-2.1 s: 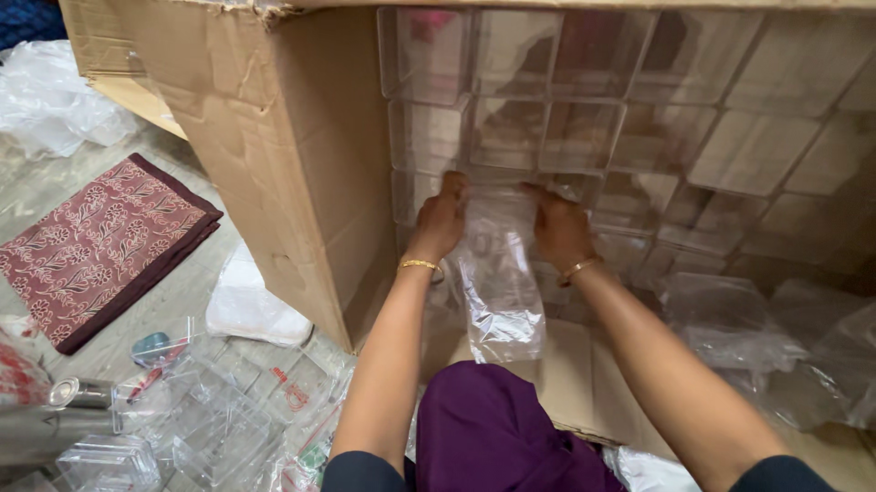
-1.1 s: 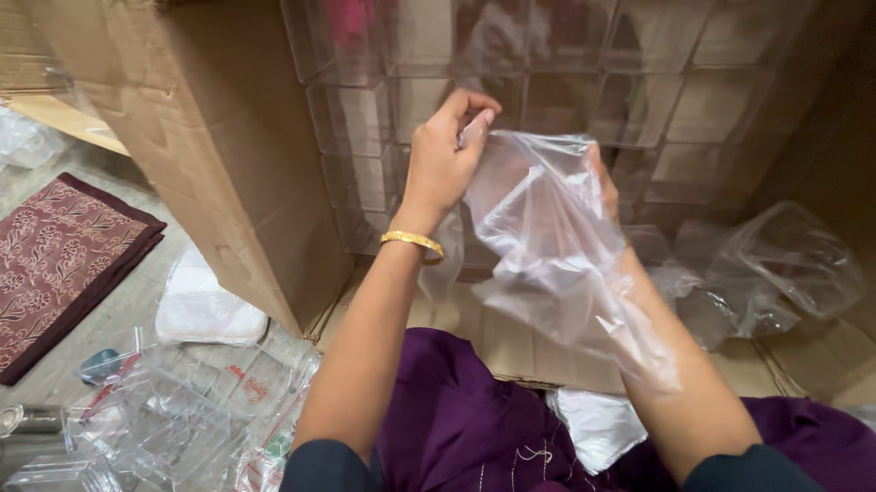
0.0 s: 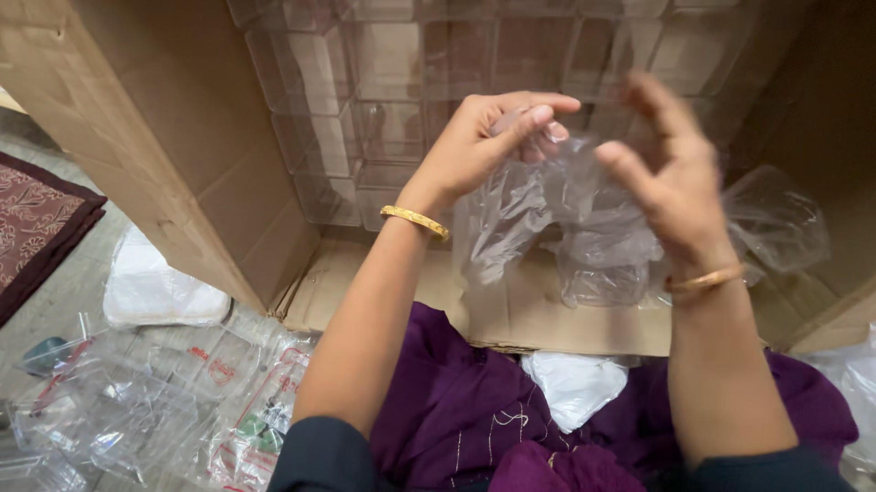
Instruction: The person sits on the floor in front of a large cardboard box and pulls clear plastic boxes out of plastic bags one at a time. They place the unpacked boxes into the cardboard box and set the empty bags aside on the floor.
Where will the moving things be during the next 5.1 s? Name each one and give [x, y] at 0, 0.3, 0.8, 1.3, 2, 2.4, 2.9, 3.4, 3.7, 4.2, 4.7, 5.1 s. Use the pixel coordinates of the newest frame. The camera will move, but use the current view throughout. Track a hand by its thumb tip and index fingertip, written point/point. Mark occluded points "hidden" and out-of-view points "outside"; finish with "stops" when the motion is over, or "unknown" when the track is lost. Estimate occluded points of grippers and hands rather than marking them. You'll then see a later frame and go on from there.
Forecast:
clear plastic box: hidden hidden hidden outside [464, 145] [515, 231] [601, 211] [605, 187] [609, 179] stops
clear plastic bag: [509, 205] [501, 200] [446, 201] [376, 54] [510, 191] [508, 271] [623, 207] [669, 180] [666, 181] [684, 177] stops
clear plastic bag: hidden hidden hidden hidden hidden hidden hidden [584, 389] [576, 389] [574, 368] [556, 282] [516, 252]
left hand: [543, 115]/[567, 108] [515, 118]/[530, 116] [344, 149]/[347, 168] outside [378, 87]/[405, 104] [465, 131]/[479, 156] [537, 248]/[544, 231] [604, 392]/[585, 382] [584, 382]/[580, 378] [580, 338]/[582, 339] [515, 228]/[524, 222] [493, 186]/[504, 177]
right hand: [612, 161]/[639, 112] [535, 153]/[527, 154] [530, 112]/[514, 152] outside [508, 87]/[461, 95] [581, 175]/[512, 188] [718, 184]/[679, 182] [781, 216]/[771, 211] [782, 223]/[774, 210] [677, 272]/[676, 224] [570, 227]/[566, 234] [557, 211]/[554, 210]

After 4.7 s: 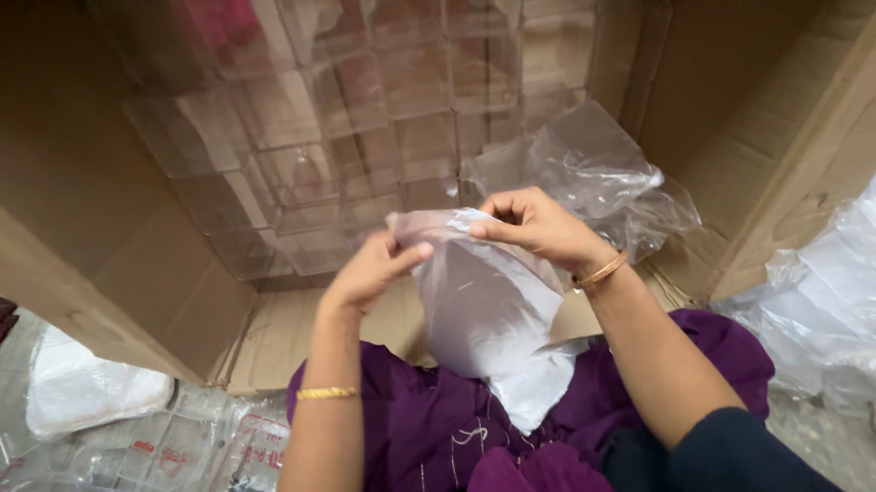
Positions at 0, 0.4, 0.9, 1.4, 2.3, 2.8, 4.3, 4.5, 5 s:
clear plastic box: [185, 133] [185, 133] [185, 133] [185, 133] [185, 133] [185, 133] [212, 124] [211, 123] [327, 209]
clear plastic bag: [479, 287] [434, 266] [414, 196] [392, 262] [386, 325] [385, 298] [253, 194] [243, 185] [320, 226]
clear plastic bag: hidden hidden hidden hidden hidden hidden [243, 297] [252, 284] [192, 292]
left hand: [429, 243]/[441, 235] [399, 208]/[410, 197] [315, 190]/[330, 192] [379, 202]/[396, 209] [360, 222]/[372, 217] [354, 203]/[354, 204] [167, 126]/[138, 114] [157, 123]/[146, 114] [256, 184]/[280, 182]
right hand: [477, 232]/[477, 239] [464, 219]/[463, 218] [452, 188]/[452, 175] [394, 376]/[359, 354] [409, 213]/[412, 220] [407, 210]/[406, 213] [274, 88]/[266, 84] [272, 101]/[237, 69] [368, 160]/[336, 151]

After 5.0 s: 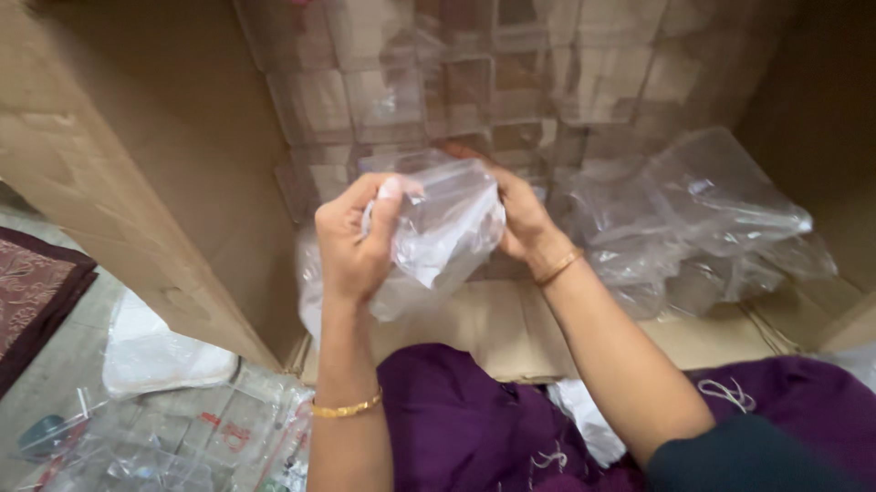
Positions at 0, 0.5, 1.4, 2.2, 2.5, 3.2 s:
clear plastic box: [445, 216] [520, 352] [712, 167] stops
clear plastic bag: [438, 232] [513, 359] [781, 158] [765, 153] stops
clear plastic bag: [315, 287] [345, 357] [436, 356] [468, 316] [486, 310] [472, 339]
left hand: [389, 185]/[406, 184] [470, 233]/[464, 257] [499, 265]/[520, 271] [470, 249]/[475, 274] [472, 252]/[481, 280] [442, 265]/[451, 290]
right hand: [478, 167]/[446, 154] [544, 269]/[492, 284] [715, 208]/[785, 179] [514, 264]/[515, 263] [524, 251]/[518, 251] [517, 300]/[504, 314]

